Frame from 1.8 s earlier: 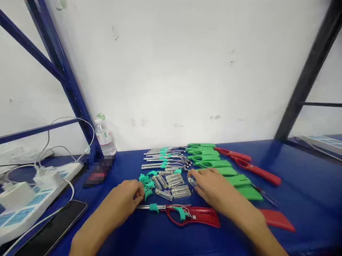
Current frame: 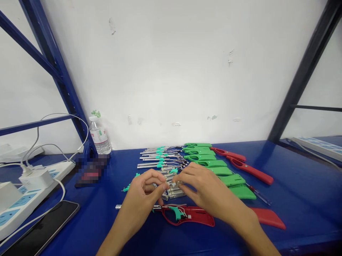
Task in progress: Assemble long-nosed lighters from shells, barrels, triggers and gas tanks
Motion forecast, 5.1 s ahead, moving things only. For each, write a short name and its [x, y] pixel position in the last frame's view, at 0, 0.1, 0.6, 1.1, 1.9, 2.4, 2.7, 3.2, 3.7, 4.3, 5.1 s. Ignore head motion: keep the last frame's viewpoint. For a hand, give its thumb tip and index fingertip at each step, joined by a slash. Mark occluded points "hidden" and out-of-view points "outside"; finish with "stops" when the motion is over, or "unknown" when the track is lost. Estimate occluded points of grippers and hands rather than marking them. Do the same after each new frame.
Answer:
clear gas tank: [174, 184] [174, 184] [174, 186] [172, 187] [172, 187] [172, 186] [172, 186] [171, 180] [171, 180] [176, 175] [197, 189]
left hand: [171, 183]/[165, 184] [172, 183]/[166, 185] [174, 184]/[165, 187] [174, 184]/[161, 189] [174, 185]/[165, 192] [177, 184]/[167, 193] [176, 182]/[168, 189] [177, 184]/[169, 179] [175, 181]/[173, 168] [177, 182]/[179, 191] [182, 205]/[188, 209]
right hand: [179, 184]/[172, 186] [179, 185]/[172, 186] [178, 185]/[173, 189] [181, 187]/[170, 185] [182, 186]/[170, 185] [183, 186]/[171, 184] [181, 184]/[171, 183] [184, 178]/[171, 178] [180, 182]/[169, 177] [183, 178]/[177, 174] [193, 194]/[190, 191]

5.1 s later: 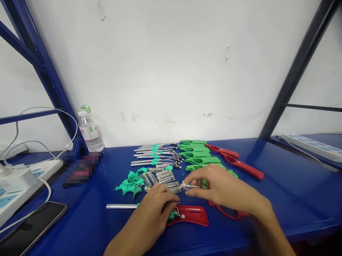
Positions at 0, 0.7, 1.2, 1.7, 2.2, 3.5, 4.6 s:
clear gas tank: [191, 186] [191, 195] [190, 195] [190, 195] [189, 196] [190, 199] [189, 196]
left hand: [176, 202]/[182, 206] [173, 196]/[180, 202] [172, 196]/[180, 204] [173, 197]/[180, 203] [171, 198]/[175, 204] [174, 202]/[178, 208] [173, 197]/[176, 205]
right hand: [187, 191]/[184, 189] [188, 199]/[180, 199] [187, 201]/[181, 201] [188, 201]/[183, 204] [189, 202]/[182, 204] [192, 205]/[189, 210] [190, 202]/[187, 206]

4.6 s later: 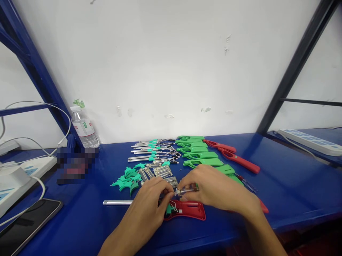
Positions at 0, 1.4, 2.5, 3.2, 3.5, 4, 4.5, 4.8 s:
red lighter shell with metal barrel and teal trigger: [174, 209] [175, 209] [168, 206] stops
clear gas tank: [186, 191] [187, 190] [185, 197] [184, 200] [184, 200] [184, 200] [184, 198] [183, 201]
left hand: [170, 192]/[173, 200] [153, 197]/[161, 193] [156, 212]/[162, 202] [156, 212]/[165, 207] stops
right hand: [186, 196]/[183, 200] [181, 195]/[184, 197] [178, 203]/[180, 201] [180, 205]/[179, 205] [183, 204]/[177, 204] [189, 206]/[179, 207] [184, 203]/[177, 200] [185, 203]/[178, 204]

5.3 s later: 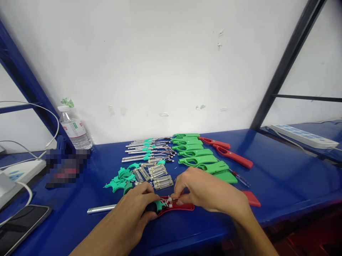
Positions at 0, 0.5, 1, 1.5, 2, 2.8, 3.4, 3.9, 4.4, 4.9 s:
red lighter cover shell half: [251, 199] [251, 199] [251, 199] [251, 199] [251, 199] [251, 199] [231, 198] [231, 216] [218, 206] [161, 202]
left hand: [150, 213]/[163, 205] [149, 213]/[162, 206] [149, 213]/[162, 206] [150, 213]/[164, 205] [151, 213]/[171, 206] [150, 214]/[170, 208] [151, 214]/[168, 207] [146, 197]/[152, 189] [142, 196]/[150, 189] [133, 211]/[145, 191]
right hand: [181, 201]/[171, 204] [182, 200]/[171, 204] [182, 200]/[171, 204] [181, 200]/[171, 204] [181, 201]/[172, 204] [179, 201]/[171, 202] [218, 188]/[212, 185] [253, 228]/[234, 207] [238, 225]/[224, 211] [177, 205]/[170, 193]

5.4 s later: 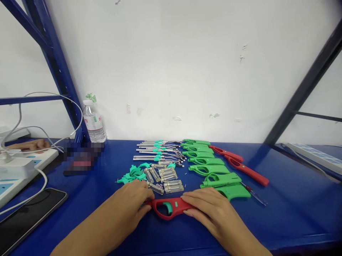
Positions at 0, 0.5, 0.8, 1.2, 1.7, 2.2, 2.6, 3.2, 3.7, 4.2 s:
red lighter shell with metal barrel and teal trigger: [169, 208] [169, 212] [169, 212] [170, 213] [172, 216] [173, 220] [180, 209] [187, 210] [186, 212] [178, 208]
red lighter cover shell half: [178, 206] [178, 210] [179, 211] [179, 211] [180, 215] [183, 219] [191, 212] [197, 213] [197, 215] [192, 208]
left hand: [147, 204]/[153, 209] [146, 204]/[152, 211] [147, 205]/[153, 211] [147, 207]/[152, 211] [146, 211]/[152, 217] [138, 212]/[142, 215] [153, 198]/[162, 196] [163, 198]/[172, 209] [164, 201]/[171, 208] [156, 205]/[165, 196]
right hand: [188, 212]/[180, 199] [186, 217]/[180, 205] [187, 217]/[181, 206] [187, 219]/[180, 207] [184, 226]/[186, 219] [187, 229]/[193, 224] [189, 223]/[182, 204] [193, 224]/[181, 204] [193, 224]/[181, 204] [194, 217]/[187, 203]

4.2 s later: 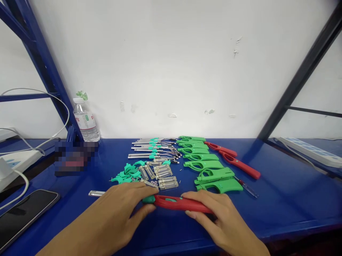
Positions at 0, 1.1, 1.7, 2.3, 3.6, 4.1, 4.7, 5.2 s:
red lighter shell with metal barrel and teal trigger: [172, 203] [180, 216] [150, 210] [154, 208] [155, 213] [163, 208] [165, 207] [166, 206]
red lighter cover shell half: [184, 203] [188, 213] [153, 205] [156, 210] [157, 216] [165, 211] [167, 209] [168, 209]
left hand: [150, 202]/[159, 192] [172, 217]/[180, 214] [143, 217]/[151, 202] [150, 213]/[162, 196] [150, 220]/[159, 201] [160, 214]/[168, 197] [159, 213]/[169, 197] [160, 210]/[173, 197]
right hand: [188, 211]/[181, 198] [193, 214]/[185, 206] [186, 208]/[179, 177] [192, 196]/[179, 181] [192, 192]/[188, 196] [190, 197]/[187, 202] [191, 199]/[184, 204] [190, 199]/[186, 206]

